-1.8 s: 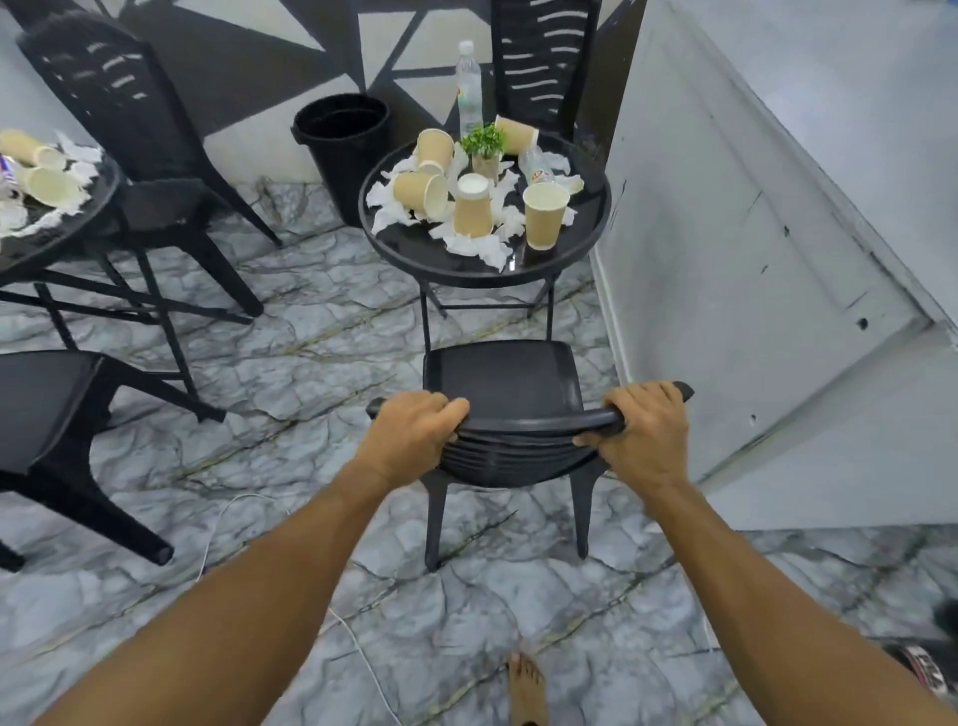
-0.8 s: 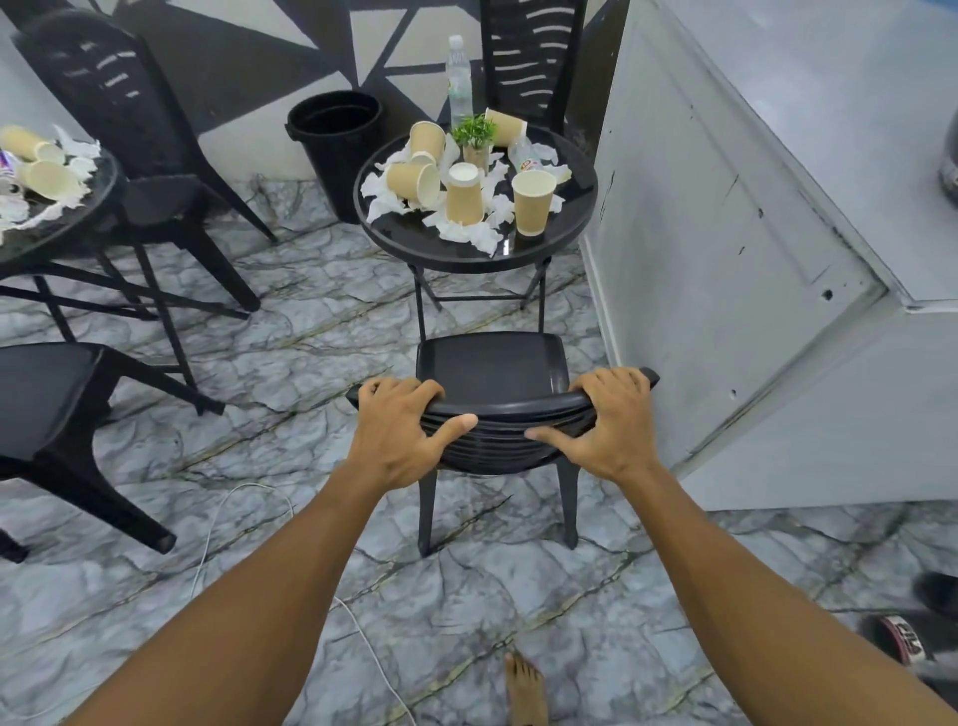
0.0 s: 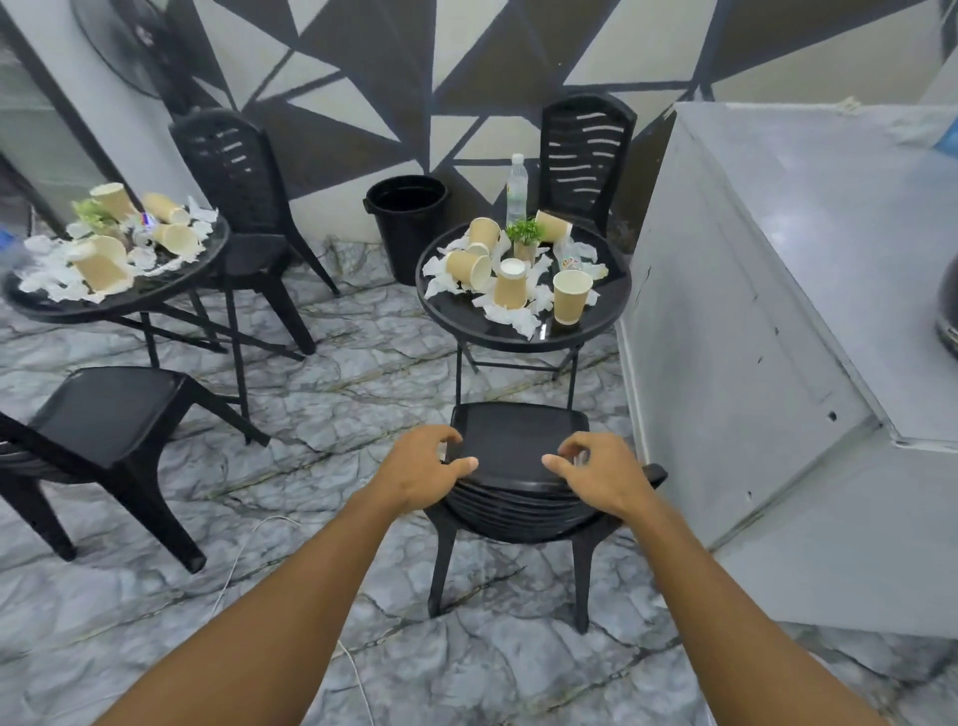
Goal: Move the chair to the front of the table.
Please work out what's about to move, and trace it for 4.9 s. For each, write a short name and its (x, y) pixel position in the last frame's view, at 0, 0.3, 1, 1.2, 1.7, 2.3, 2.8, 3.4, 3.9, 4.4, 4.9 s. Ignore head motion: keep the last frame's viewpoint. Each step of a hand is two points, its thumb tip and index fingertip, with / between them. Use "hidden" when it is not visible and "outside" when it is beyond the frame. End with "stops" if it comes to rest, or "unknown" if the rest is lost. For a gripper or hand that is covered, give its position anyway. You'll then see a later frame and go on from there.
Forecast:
black plastic chair: (519, 479) (517, 278) stops
left hand: (476, 456)/(461, 441) (387, 430)/(377, 408) (253, 366)/(253, 345) (256, 342)/(258, 325) (263, 267)/(266, 256) (275, 207)/(282, 200) (329, 171)/(335, 167) (398, 126)/(404, 124) (459, 102)/(466, 102) (523, 85)/(530, 83) (567, 89)/(586, 84)
right hand: (544, 456)/(557, 458) (453, 421)/(462, 413) (308, 359)/(323, 348) (298, 337)/(312, 327) (300, 265)/(314, 261) (295, 204)/(311, 203) (346, 169)/(357, 172) (412, 128)/(419, 130) (469, 103)/(481, 101) (531, 85)/(546, 83) (560, 95)/(588, 88)

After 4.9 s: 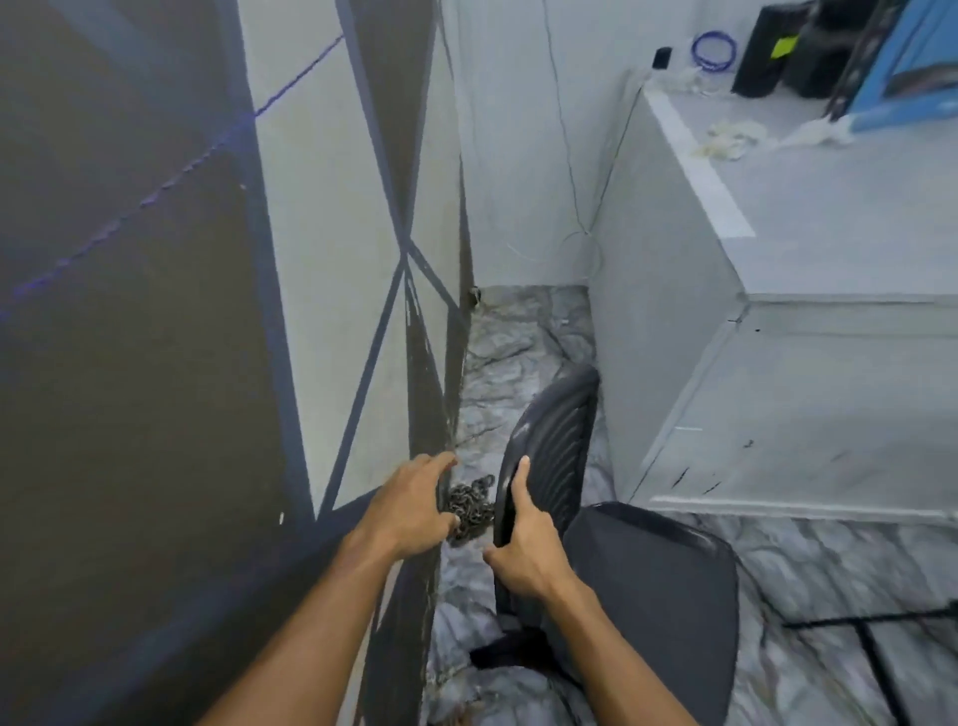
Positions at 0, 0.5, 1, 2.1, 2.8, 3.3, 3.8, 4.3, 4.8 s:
black plastic chair: (591, 539) (711, 608) (815, 695) (778, 634) (780, 623) (850, 625) outside (894, 720) (867, 719)
left hand: (461, 516)/(455, 452) (729, 542)/(723, 494) (830, 632)/(875, 601) (806, 684)/(818, 591) (802, 621)/(829, 593) outside outside (930, 637)/outside (873, 674)/(872, 622)
right hand: (486, 545)/(534, 452) (764, 621)/(784, 531) outside outside outside outside outside outside outside

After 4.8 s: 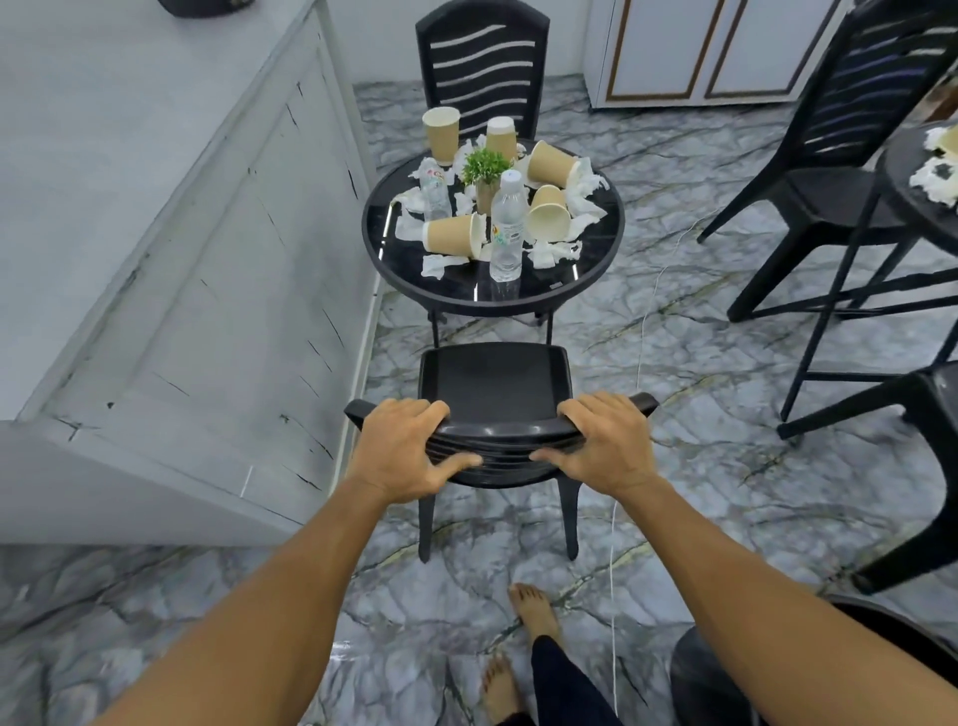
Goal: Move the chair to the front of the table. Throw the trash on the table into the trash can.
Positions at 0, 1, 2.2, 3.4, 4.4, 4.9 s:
black plastic chair: (497, 427) (503, 431) (541, 389) stops
brown paper cup: (548, 213) (548, 213) (548, 213) (531, 237) (594, 368) (903, 702)
brown paper cup: (552, 165) (552, 165) (552, 165) (535, 183) (591, 286) (856, 619)
left hand: (473, 448)/(437, 430) (483, 408)/(466, 413) (688, 205)/(664, 180) (573, 182)/(537, 174) (732, 233)/(726, 269) outside
right hand: (532, 449)/(568, 419) (542, 428)/(569, 444) (721, 204)/(710, 192) (563, 157)/(555, 136) (714, 229)/(656, 193) outside

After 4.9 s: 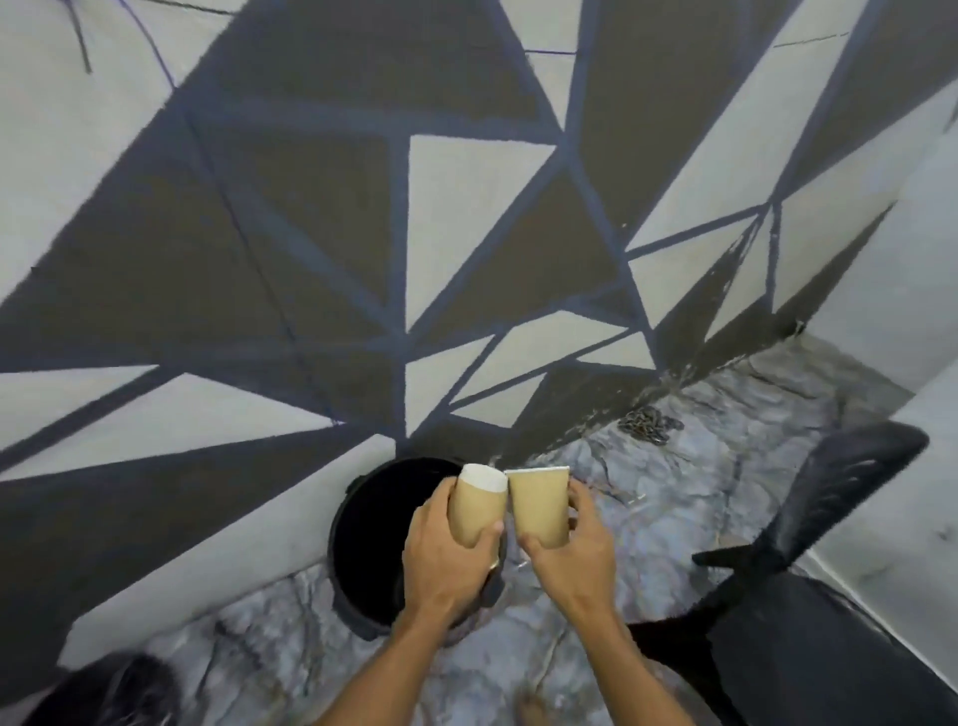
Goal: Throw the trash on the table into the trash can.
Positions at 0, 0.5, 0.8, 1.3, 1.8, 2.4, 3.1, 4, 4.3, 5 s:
brown paper cup: (477, 504) (399, 517) (394, 529) (425, 553) stops
brown paper cup: (540, 504) (452, 504) (445, 516) (455, 584) stops
left hand: (497, 522)/(452, 475) (419, 484)/(380, 465) (406, 480)/(363, 471) (438, 505)/(410, 482) (625, 576)/(615, 528) outside outside outside outside outside
right hand: (520, 538)/(562, 481) (439, 487)/(464, 443) (421, 484)/(455, 443) (482, 507)/(494, 482) (662, 595)/(684, 560) outside outside outside outside outside

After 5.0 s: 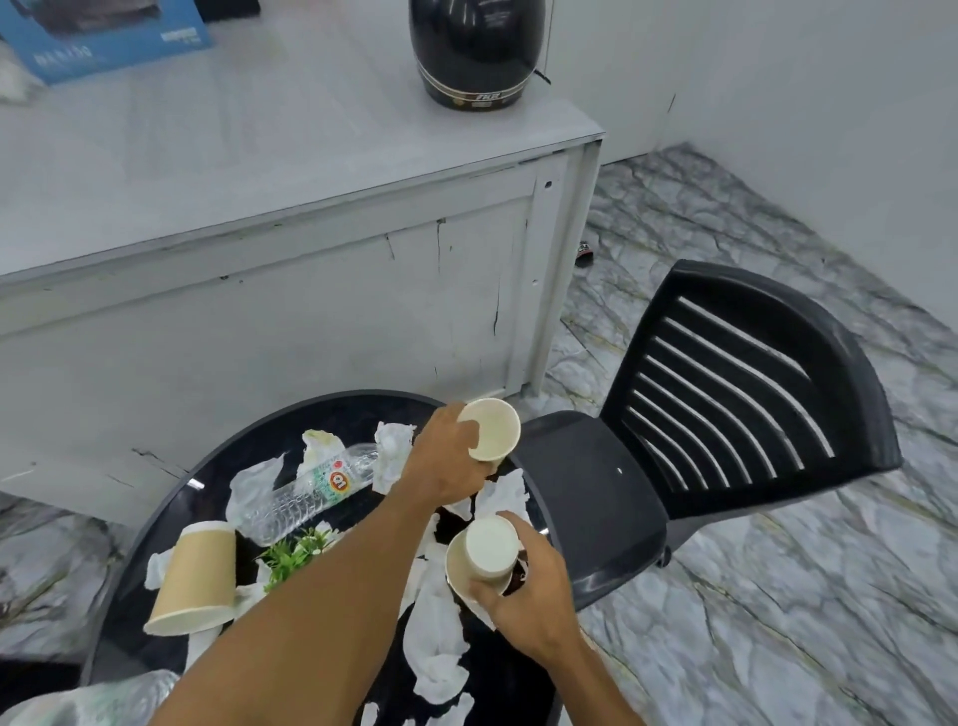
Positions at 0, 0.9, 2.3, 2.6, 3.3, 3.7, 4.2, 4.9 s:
brown paper cup: (488, 433) outside hidden hidden hidden hidden hidden hidden
brown paper cup: (485, 557) outside hidden hidden hidden hidden hidden hidden
left hand: (498, 462)/(475, 443) outside unknown
right hand: (460, 580)/(487, 521) outside unknown

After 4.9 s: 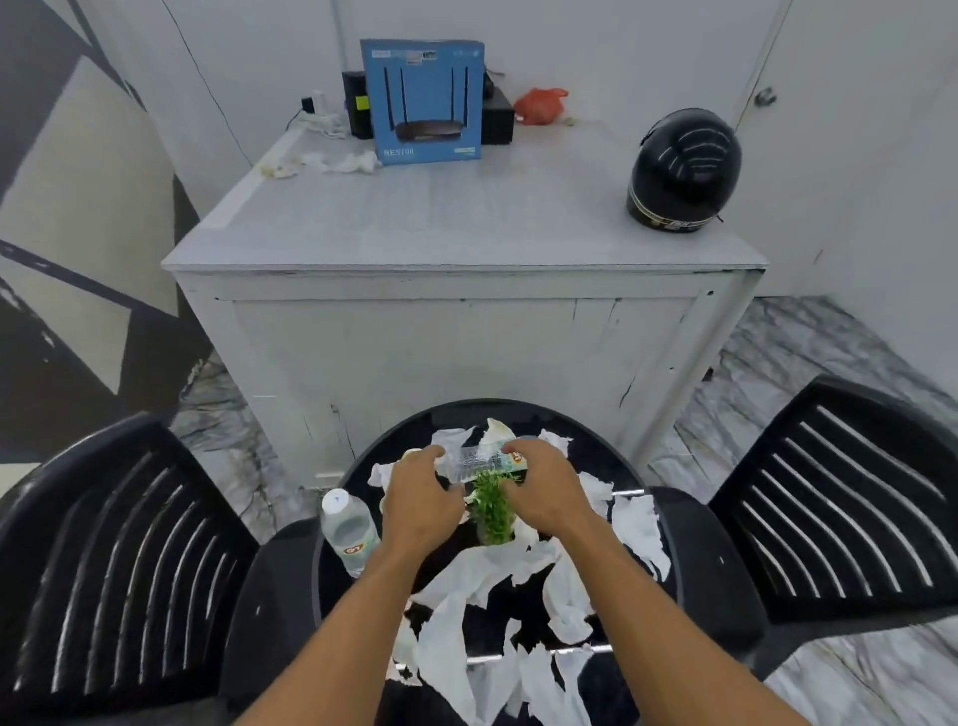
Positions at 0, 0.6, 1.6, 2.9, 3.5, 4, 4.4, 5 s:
brown paper cup: (417, 474) (423, 463) (351, 368) outside outside outside hidden hidden
empty clear plastic bottle: (486, 464) (474, 452) (412, 330) outside outside hidden hidden hidden
left hand: (461, 482)/(443, 447) (440, 477)/(426, 458) (383, 387)/(315, 348) unknown
right hand: (506, 482)/(504, 448) (489, 449)/(480, 430) (400, 355)/(417, 304) outside outside outside outside (166, 583)/(184, 547)

